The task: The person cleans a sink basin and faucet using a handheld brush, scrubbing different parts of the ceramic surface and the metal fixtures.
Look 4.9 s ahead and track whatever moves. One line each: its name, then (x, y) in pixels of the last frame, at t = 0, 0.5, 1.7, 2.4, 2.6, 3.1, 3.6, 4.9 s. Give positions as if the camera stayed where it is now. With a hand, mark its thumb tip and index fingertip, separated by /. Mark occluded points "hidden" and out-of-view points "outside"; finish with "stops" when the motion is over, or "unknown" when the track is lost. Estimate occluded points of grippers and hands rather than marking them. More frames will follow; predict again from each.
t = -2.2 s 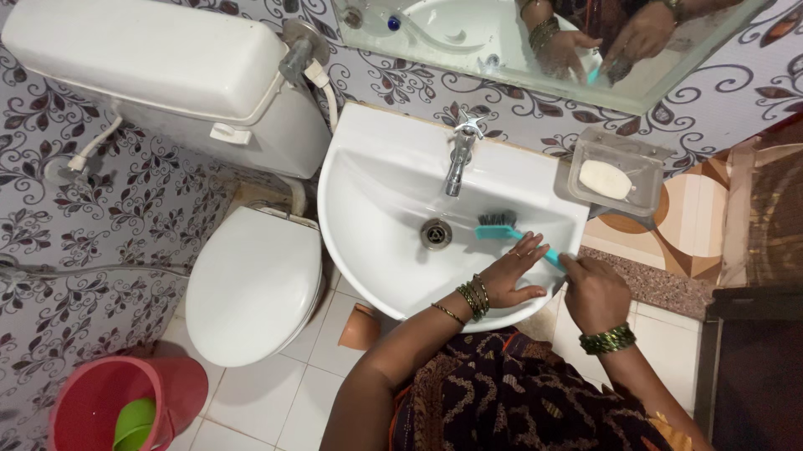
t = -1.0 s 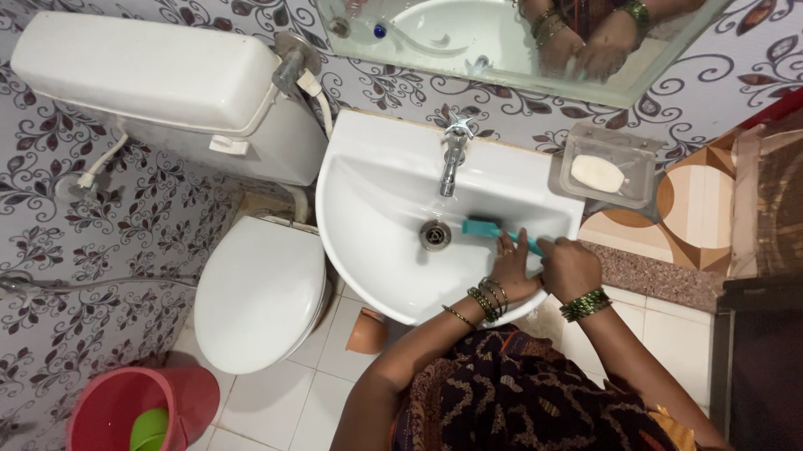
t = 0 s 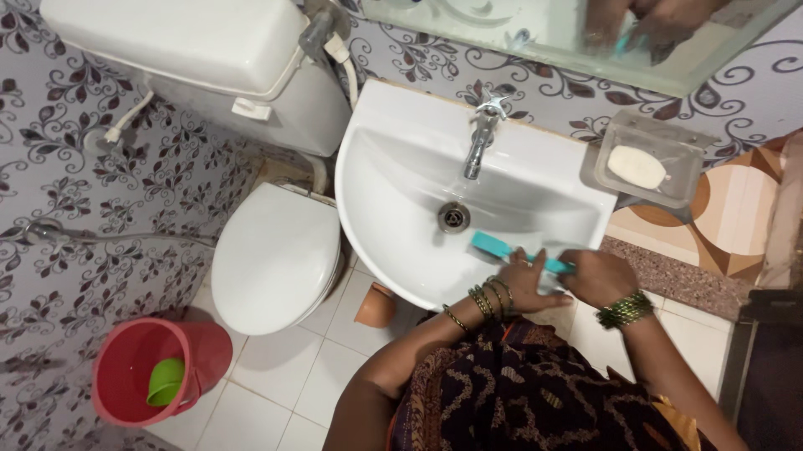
teal scrub brush: (519, 256) (496, 239) (514, 284) (481, 286) (510, 285) (436, 234) (482, 275) (413, 224)
left hand: (567, 304)/(540, 250) (538, 285)/(514, 239) (558, 325)/(519, 309) (521, 317)/(487, 301) (544, 334)/(515, 303) (485, 266)/(452, 224) (522, 312)/(494, 288) (450, 238)/(424, 226)
right hand: (556, 277)/(561, 270) (527, 268)/(536, 262) (562, 307)/(564, 297) (532, 306)/(533, 296) (566, 306)/(564, 295) (470, 258)/(478, 246) (521, 301)/(528, 289) (461, 243)/(462, 225)

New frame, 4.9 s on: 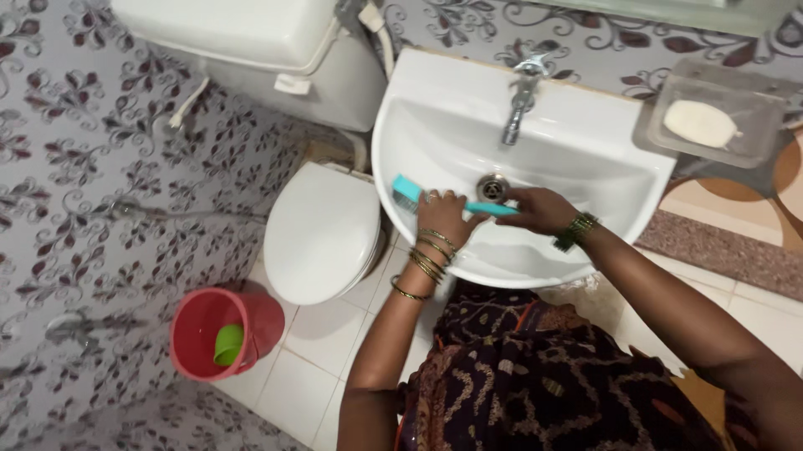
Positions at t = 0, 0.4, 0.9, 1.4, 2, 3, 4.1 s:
teal scrub brush: (449, 203) (468, 218) (478, 240) (466, 155) (496, 209) (488, 173) (493, 101)
left hand: (487, 218)/(461, 206) (499, 243)/(480, 221) (517, 269)/(492, 245) (491, 191)/(469, 144) (528, 243)/(508, 218) (508, 204)/(501, 172) (511, 144)/(509, 101)
right hand: (499, 223)/(500, 205) (513, 241)/(520, 228) (527, 260)/(527, 251) (493, 185)/(504, 170) (523, 235)/(534, 229) (510, 202)/(521, 190) (513, 145)/(519, 126)

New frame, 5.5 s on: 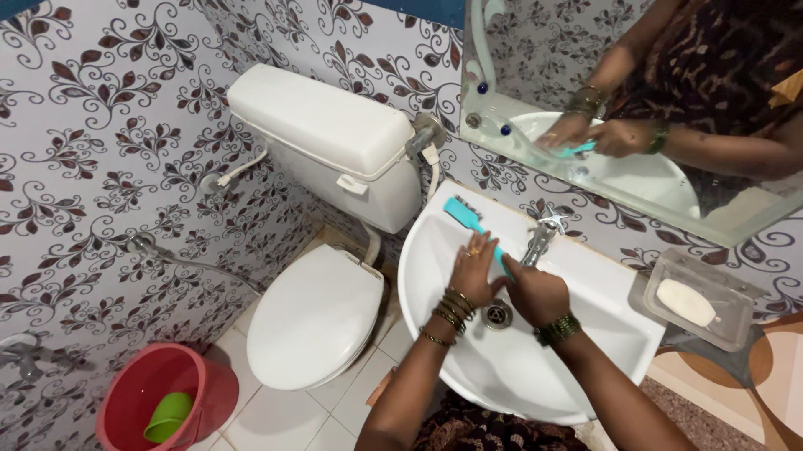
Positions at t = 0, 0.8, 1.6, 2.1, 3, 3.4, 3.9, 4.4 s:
teal scrub brush: (483, 237) (446, 267) (451, 294) (477, 357) (496, 374) (497, 309) (532, 396) (508, 352)
left hand: (504, 280)/(493, 239) (473, 306)/(461, 270) (480, 326)/(469, 292) (511, 401)/(492, 369) (524, 411)/(502, 395) (519, 362)/(512, 309) (570, 449)/(538, 424) (544, 412)/(522, 353)
right hand: (502, 281)/(503, 259) (472, 306)/(471, 283) (482, 334)/(483, 308) (509, 390)/(507, 375) (536, 413)/(535, 392) (521, 349)/(523, 330) (576, 438)/(573, 417) (537, 393)/(538, 370)

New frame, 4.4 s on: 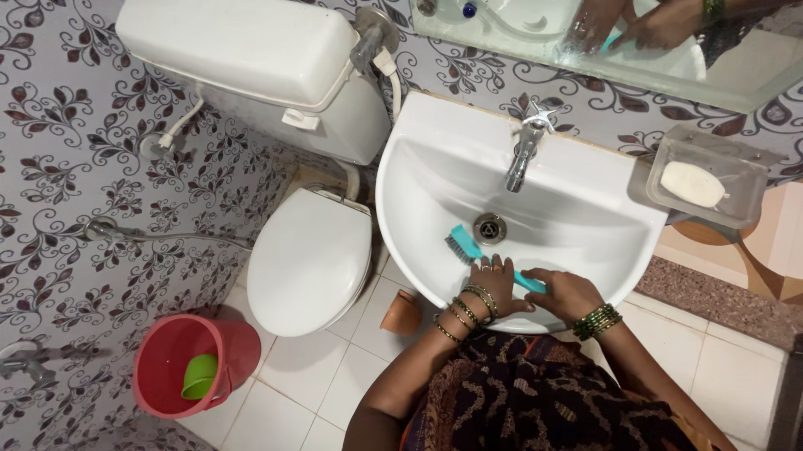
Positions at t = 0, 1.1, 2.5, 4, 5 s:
teal scrub brush: (493, 263) (564, 301) (535, 261) (611, 238) (561, 218)
left hand: (534, 313)/(508, 260) (601, 363)/(585, 310) (574, 313)/(549, 263) (643, 320)/(623, 240) (597, 286)/(579, 226)
right hand: (525, 298)/(524, 275) (619, 347)/(594, 315) (588, 287)/(560, 268) (677, 283)/(650, 261) (604, 268)/(599, 249)

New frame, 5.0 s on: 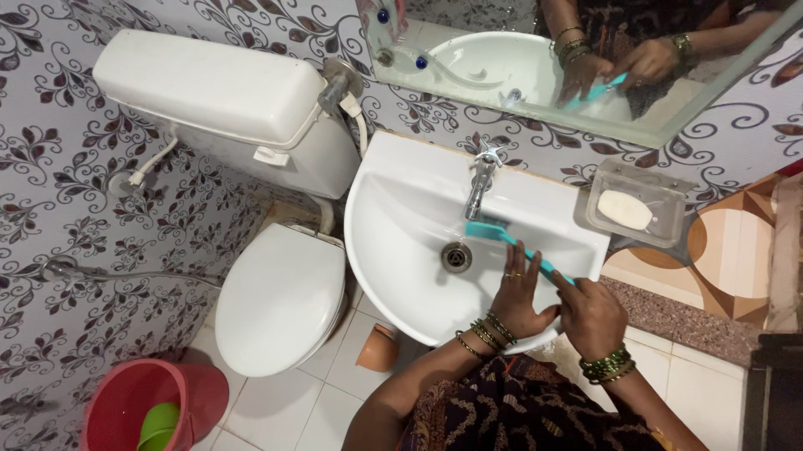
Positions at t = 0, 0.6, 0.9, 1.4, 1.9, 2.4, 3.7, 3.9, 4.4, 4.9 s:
teal scrub brush: (519, 246) (485, 234) (509, 253) (458, 228) (473, 246) (421, 216) (436, 238) (458, 268) (428, 239) (457, 282)
left hand: (558, 308)/(535, 252) (534, 283)/(497, 235) (551, 318)/(522, 255) (513, 262)/(467, 231) (513, 287)/(483, 242) (472, 245)/(432, 216) (462, 263)/(448, 240) (486, 285)/(474, 269) (462, 260)/(457, 243) (501, 301)/(486, 284)
right hand: (561, 291)/(555, 273) (533, 275)/(522, 255) (562, 285)/(545, 275) (512, 259)/(493, 245) (508, 272)/(501, 255) (468, 249)/(456, 232) (470, 263)/(468, 248) (499, 288)/(496, 275) (467, 263)/(467, 250) (504, 297)/(500, 284)

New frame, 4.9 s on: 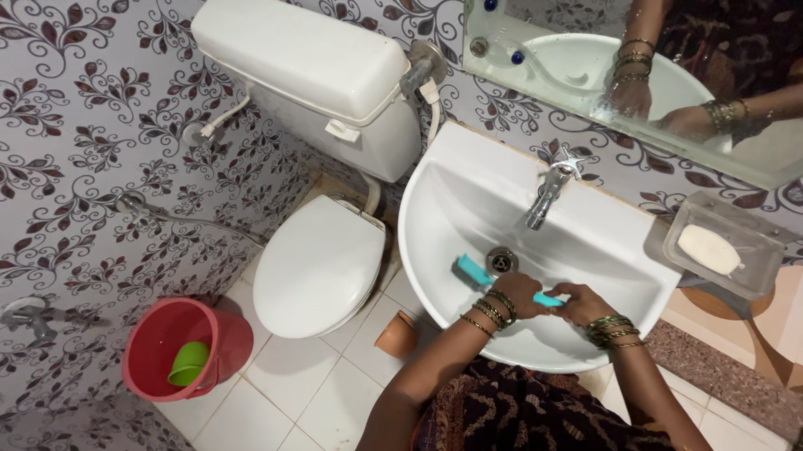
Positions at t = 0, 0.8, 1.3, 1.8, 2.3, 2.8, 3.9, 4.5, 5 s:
teal scrub brush: (504, 286) (472, 272) (497, 261) (494, 303) (481, 260) (509, 313) (487, 290) (512, 271) (547, 337)
left hand: (549, 314)/(535, 294) (507, 304)/(496, 287) (524, 309)/(520, 272) (534, 360)/(516, 316) (519, 315)/(506, 271) (554, 371)/(539, 324) (531, 347)/(514, 298) (543, 323)/(533, 284) (597, 394)/(566, 355)
right hand: (551, 310)/(548, 297) (511, 303)/(508, 284) (525, 297)/(526, 285) (526, 338)/(526, 320) (508, 299)/(507, 281) (555, 348)/(549, 333) (526, 322)/(521, 304) (529, 315)/(537, 293) (596, 367)/(587, 358)

